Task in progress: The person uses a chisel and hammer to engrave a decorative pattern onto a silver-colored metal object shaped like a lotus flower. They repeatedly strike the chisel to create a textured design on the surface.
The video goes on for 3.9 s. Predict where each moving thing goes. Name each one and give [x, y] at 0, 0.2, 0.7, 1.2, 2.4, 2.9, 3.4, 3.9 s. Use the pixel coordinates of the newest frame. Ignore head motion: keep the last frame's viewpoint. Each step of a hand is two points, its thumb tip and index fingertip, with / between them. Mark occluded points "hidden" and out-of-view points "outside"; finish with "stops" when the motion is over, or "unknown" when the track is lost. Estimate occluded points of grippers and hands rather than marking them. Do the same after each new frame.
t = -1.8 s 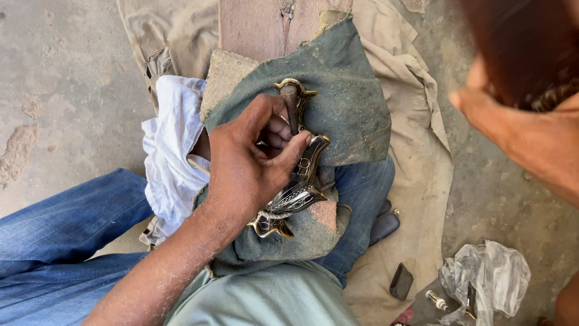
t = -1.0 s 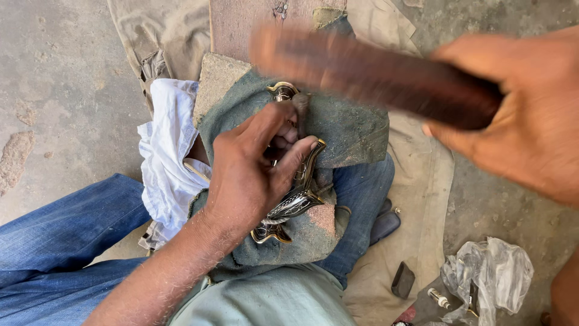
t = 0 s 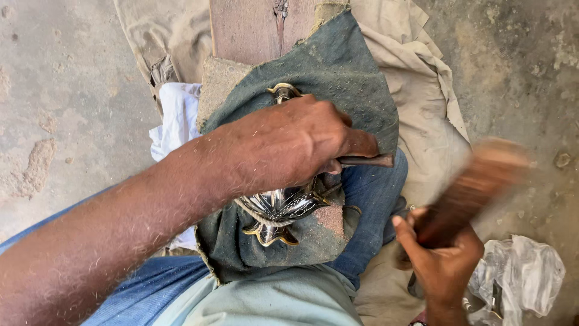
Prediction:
dark wooden mallet stick: [466, 199] [424, 208] [435, 244] [500, 124] [474, 159] [447, 210] [433, 214] [431, 216]
small steel chisel: [364, 160] [367, 170] [383, 174] [344, 118] [365, 143] [377, 158] [369, 171] [366, 168]
left hand: [340, 154]/[383, 148] [345, 175]/[366, 162] [347, 150]/[375, 159] [335, 146]/[348, 105] [348, 156]/[383, 128] [358, 168]/[404, 147] [345, 171]/[391, 158] [351, 166]/[391, 155]
right hand: [405, 221]/[418, 216] [388, 228]/[401, 224] [374, 225]/[390, 223] [440, 198]/[468, 171] [424, 209]/[445, 200] [380, 232]/[394, 219] [378, 250]/[398, 231] [377, 250]/[391, 241]

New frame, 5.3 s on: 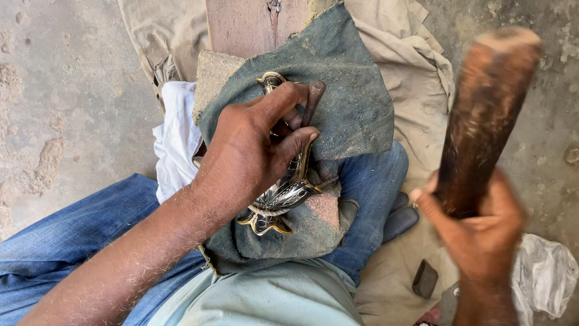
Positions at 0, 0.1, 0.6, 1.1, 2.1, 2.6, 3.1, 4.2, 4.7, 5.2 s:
dark wooden mallet stick: [484, 122] [470, 105] [410, 92] [405, 98] [492, 84] [418, 98] [469, 181] [443, 94] [516, 72] [505, 153]
small steel chisel: [311, 105] [312, 104] [308, 106] [284, 116] [324, 116] [335, 126] [354, 164] [328, 138] [291, 138] [327, 132]
left hand: [313, 139]/[303, 107] [312, 138]/[307, 102] [313, 138]/[301, 105] [303, 129]/[275, 128] [316, 146]/[322, 104] [324, 152]/[339, 118] [337, 167]/[369, 156] [317, 162]/[331, 129] [303, 160]/[288, 136] [321, 155]/[333, 117]
right hand: [419, 190]/[446, 158] [446, 168]/[476, 135] [461, 126]/[458, 82] [466, 113]/[466, 69] [439, 148]/[453, 121] [430, 163]/[432, 126] [398, 206]/[412, 195] [423, 164]/[433, 135] [449, 123]/[460, 78] [469, 162]/[498, 114]

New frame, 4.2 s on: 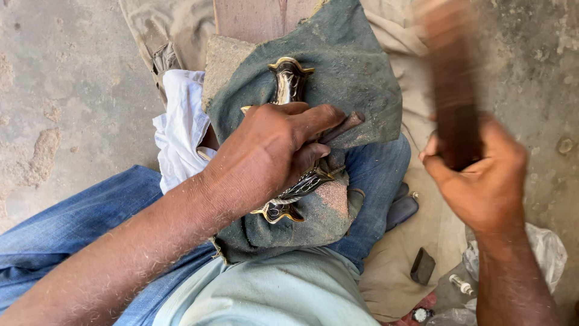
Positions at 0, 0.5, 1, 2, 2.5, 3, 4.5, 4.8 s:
dark wooden mallet stick: [452, 86] [532, 64] [518, 145] [490, 161] [474, 204] [388, 219] [395, 61] [425, 98]
small steel chisel: [340, 129] [302, 129] [340, 122] [362, 146] [360, 165] [358, 192] [309, 115] [307, 119]
left hand: [328, 153]/[344, 119] [313, 151]/[299, 126] [332, 146]/[346, 107] [336, 155]/[369, 132] [338, 156]/[372, 146] [343, 166]/[371, 177] [312, 144]/[303, 107] [315, 138]/[310, 102]
right hand: [430, 156]/[441, 128] [461, 115]/[475, 69] [482, 153]/[512, 106] [405, 195]/[424, 178] [394, 219]/[406, 216] [364, 227]/[375, 241] [440, 90]/[444, 59] [472, 121]/[488, 92]

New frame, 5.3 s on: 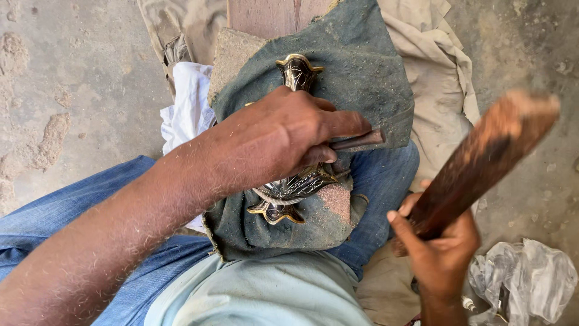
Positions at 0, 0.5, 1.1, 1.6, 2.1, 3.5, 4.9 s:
dark wooden mallet stick: [475, 168] [498, 190] [405, 106] [424, 115] [466, 200] [454, 259] [425, 72]
small steel chisel: [356, 141] [358, 147] [325, 123] [295, 131] [368, 167] [385, 173] [319, 110]
left hand: [339, 162]/[375, 125] [342, 161]/[377, 135] [320, 154]/[319, 115] [306, 155]/[292, 126] [344, 158]/[386, 152] [338, 169]/[376, 166] [316, 143]/[311, 106]
right hand: [396, 213]/[425, 186] [412, 202]/[437, 187] [442, 143]/[452, 90] [468, 152]/[461, 98] [390, 232]/[406, 214] [374, 227]/[388, 230] [440, 127]/[439, 63]

